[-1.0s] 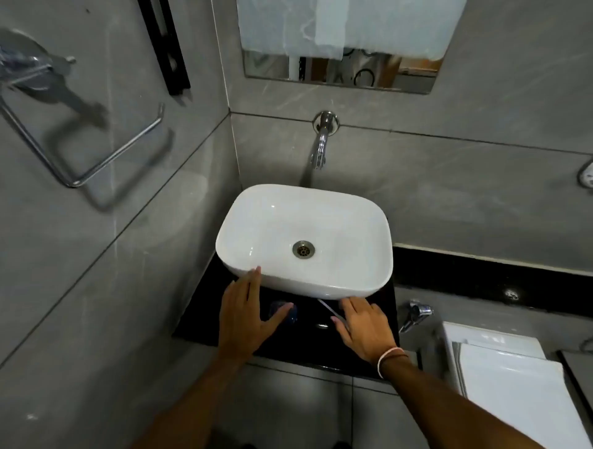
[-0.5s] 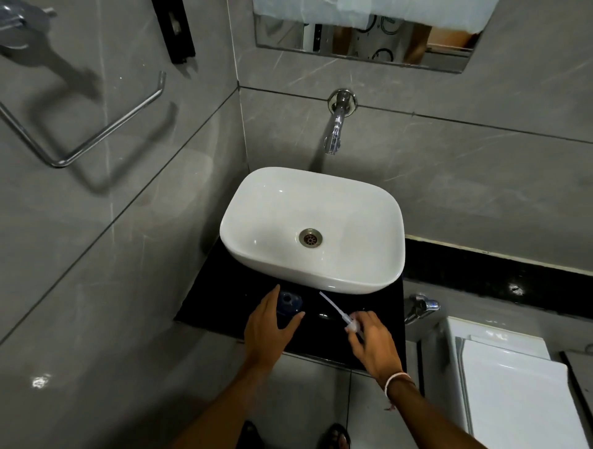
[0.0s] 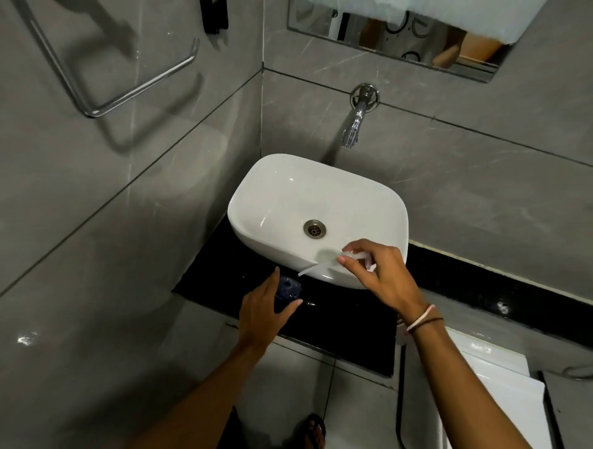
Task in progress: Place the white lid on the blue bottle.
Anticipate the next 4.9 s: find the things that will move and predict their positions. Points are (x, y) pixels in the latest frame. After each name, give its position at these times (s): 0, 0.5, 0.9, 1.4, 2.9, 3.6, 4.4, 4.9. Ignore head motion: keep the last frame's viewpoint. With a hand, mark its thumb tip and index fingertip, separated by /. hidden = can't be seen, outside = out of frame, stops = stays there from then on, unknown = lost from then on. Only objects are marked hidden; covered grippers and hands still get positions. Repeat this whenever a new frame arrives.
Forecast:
white pump lid with tube: (350, 257) (306, 261) (289, 279) (285, 275) (291, 278) stops
right hand: (340, 257)/(344, 254) (295, 267)/(303, 258) (292, 293)/(285, 265) (285, 286)/(291, 271) (285, 291)/(290, 270) (286, 287)/(289, 268) (284, 283)/(285, 277) (282, 283)/(282, 278)

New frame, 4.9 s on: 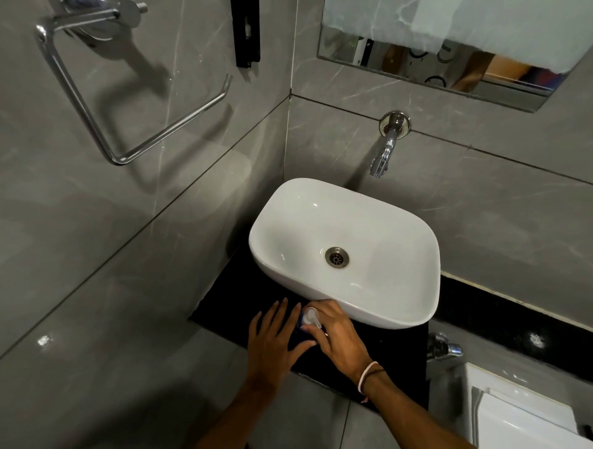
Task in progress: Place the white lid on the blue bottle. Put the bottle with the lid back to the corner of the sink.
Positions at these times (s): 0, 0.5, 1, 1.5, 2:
blue bottle: (305, 326) (306, 328) (308, 325) (308, 324) (290, 317)
white pump lid with tube: (311, 317) (311, 317) (310, 318) (310, 317) (294, 304)
left hand: (314, 340)/(296, 309) (317, 341)/(297, 309) (317, 343)/(296, 312) (318, 345)/(291, 302) (283, 326)/(278, 305)
right hand: (303, 321)/(303, 314) (315, 330)/(305, 298) (301, 333)/(315, 317) (311, 341)/(320, 304) (296, 334)/(298, 313)

